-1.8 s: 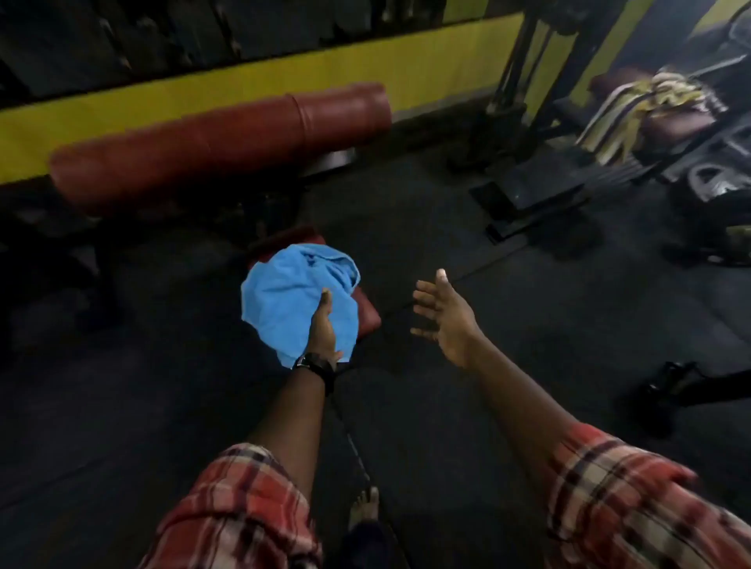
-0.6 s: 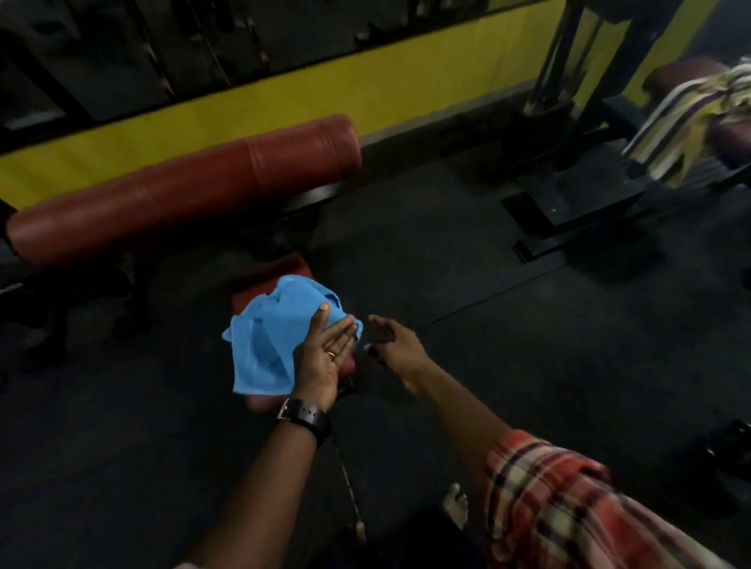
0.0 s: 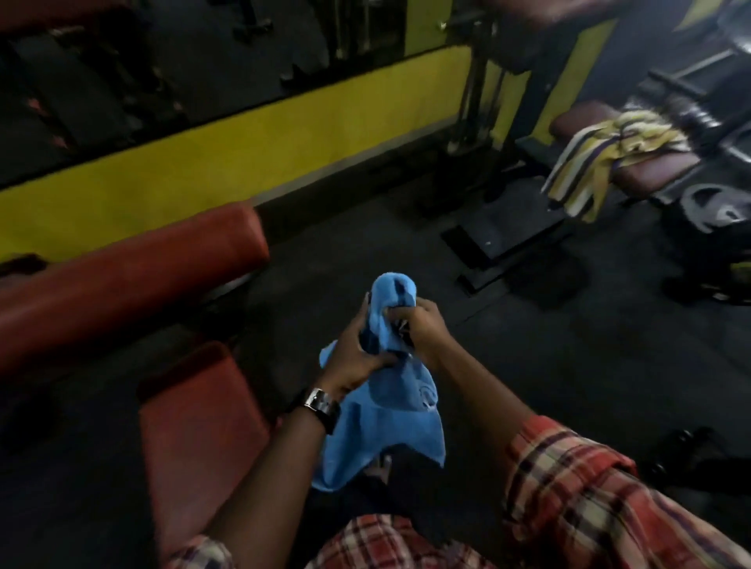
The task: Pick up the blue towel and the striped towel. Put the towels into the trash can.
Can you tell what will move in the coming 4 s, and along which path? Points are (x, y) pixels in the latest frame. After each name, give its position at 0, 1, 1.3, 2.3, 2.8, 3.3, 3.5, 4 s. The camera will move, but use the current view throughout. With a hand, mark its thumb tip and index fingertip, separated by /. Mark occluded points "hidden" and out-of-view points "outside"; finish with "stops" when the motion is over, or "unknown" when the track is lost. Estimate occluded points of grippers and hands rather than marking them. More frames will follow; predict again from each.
bright blue towel: (385, 387) (584, 147) (594, 117) (647, 108) outside outside outside outside
yellow, purple and white striped towel: (610, 152) (610, 152) (610, 152) (645, 150) outside outside outside outside
left hand: (401, 364)/(379, 300) (583, 117)/(578, 120) (596, 98)/(590, 103) (647, 91)/(648, 90) outside outside outside outside
right hand: (384, 316)/(384, 310) (626, 122)/(621, 119) (642, 115)/(638, 111) (698, 128)/(687, 121) outside outside outside outside

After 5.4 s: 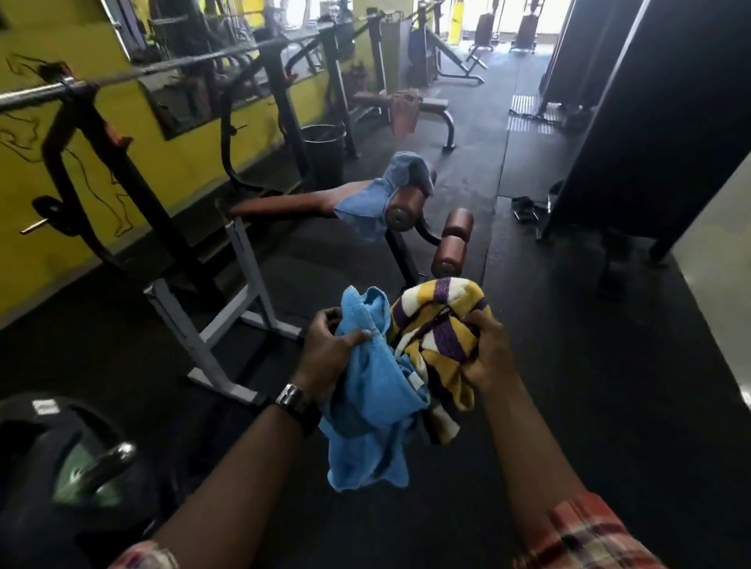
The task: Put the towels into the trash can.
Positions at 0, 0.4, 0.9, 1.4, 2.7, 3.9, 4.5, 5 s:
bright blue towel: (371, 387) (434, 253) (478, 155) (507, 116) (469, 62) (364, 40) (331, 63) (334, 63)
yellow, purple and white striped towel: (437, 343) (469, 244) (516, 168) (536, 144) (464, 85) (364, 59) (335, 68) (329, 82)
left hand: (372, 328)/(349, 311) (421, 222)/(414, 216) (470, 141)/(468, 139) (498, 110)/(495, 109) (446, 74)/(444, 74) (340, 62)/(342, 60) (322, 84)/(314, 86) (314, 87)/(311, 88)
right hand: (457, 317)/(449, 306) (483, 209)/(479, 214) (537, 132)/(532, 137) (548, 107)/(545, 115) (463, 70)/(460, 76) (364, 49)/(359, 55) (335, 61)/(334, 61) (323, 76)/(321, 76)

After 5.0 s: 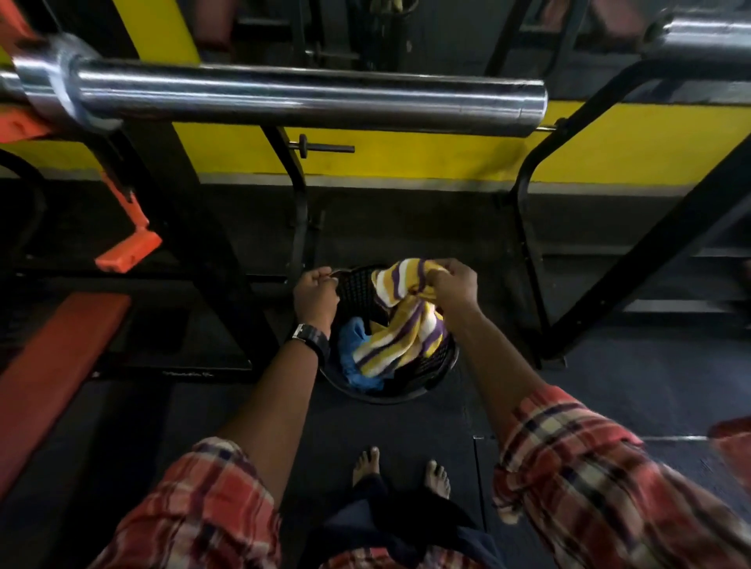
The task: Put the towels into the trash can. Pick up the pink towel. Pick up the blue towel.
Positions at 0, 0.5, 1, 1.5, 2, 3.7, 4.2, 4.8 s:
yellow, purple and white striped towel: (405, 319) (392, 354) stops
pink patterned towel: (735, 452) (735, 452) (735, 452) (735, 452) (735, 452) outside (667, 448) (415, 484)
left hand: (332, 282)/(332, 272) (387, 280)/(394, 275) (634, 325)/(639, 323) outside outside unknown
right hand: (426, 275)/(422, 269) (482, 267)/(474, 266) outside/(745, 347) outside outside outside unknown

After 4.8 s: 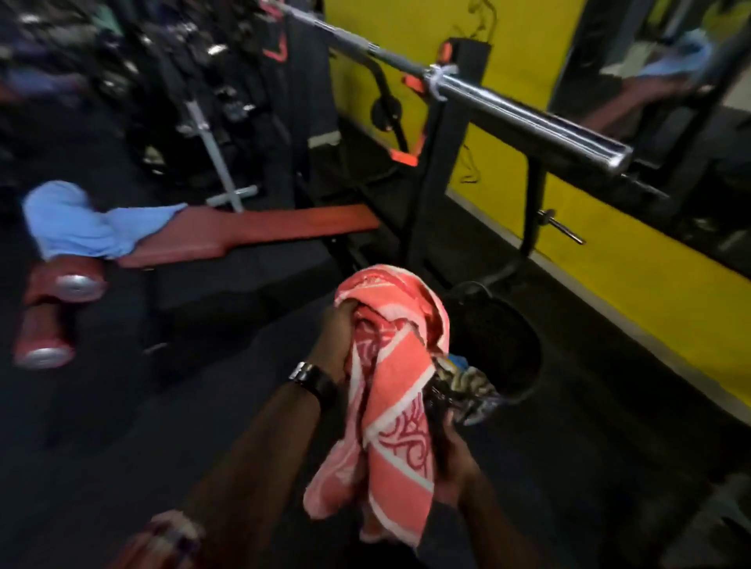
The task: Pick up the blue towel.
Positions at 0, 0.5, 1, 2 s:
pink patterned towel: (385, 393) (272, 331) (122, 284) outside
pale blue towel: (84, 225) (84, 225) (84, 225) (77, 209)
left hand: (361, 299)/(379, 300) (221, 298)/(231, 308) (100, 269)/(101, 267) outside
right hand: (422, 414)/(386, 429) (264, 291)/(250, 282) (102, 254)/(99, 243) (35, 203)/(45, 207)

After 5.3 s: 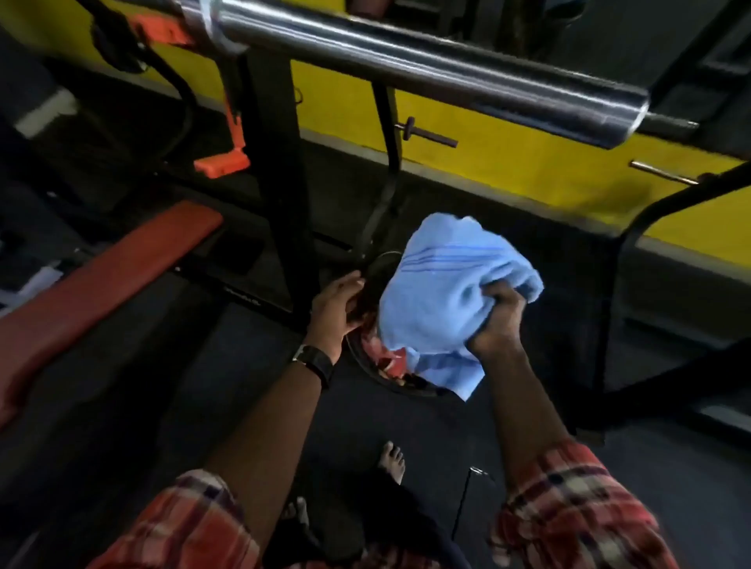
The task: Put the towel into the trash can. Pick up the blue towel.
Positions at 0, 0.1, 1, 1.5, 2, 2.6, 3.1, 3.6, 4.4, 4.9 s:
pale blue towel: (448, 299) (432, 306) (278, 558) hidden hidden hidden hidden hidden hidden hidden
left hand: (361, 285)/(363, 274) (350, 289)/(353, 277) outside unknown
right hand: (484, 278)/(480, 272) (439, 286)/(427, 279) outside outside unknown

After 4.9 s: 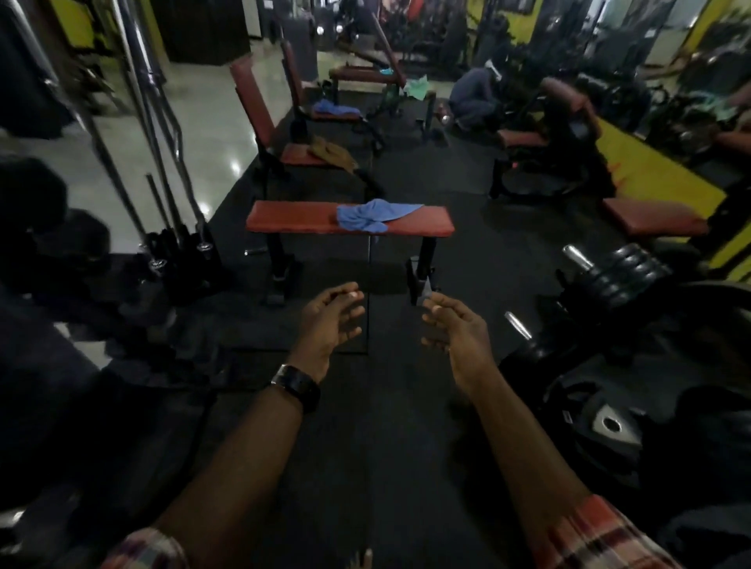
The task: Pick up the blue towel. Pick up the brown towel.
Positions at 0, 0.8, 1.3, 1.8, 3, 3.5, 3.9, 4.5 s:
periwinkle blue towel: (373, 215) (373, 215) (373, 215) (379, 211) (440, 164) (486, 158) (495, 140) (475, 125)
left hand: (355, 294)/(360, 287) (415, 155)/(418, 156) (402, 155)/(404, 153) (382, 191)/(379, 198) (446, 119)/(444, 116) (496, 118)/(497, 112) (500, 107)/(499, 102) (480, 91)/(483, 90)
right hand: (433, 308)/(429, 301) (455, 156)/(454, 156) (433, 154)/(431, 151) (410, 173)/(409, 170) (474, 140)/(475, 136) (522, 133)/(521, 129) (522, 113)/(521, 109) (496, 91)/(493, 84)

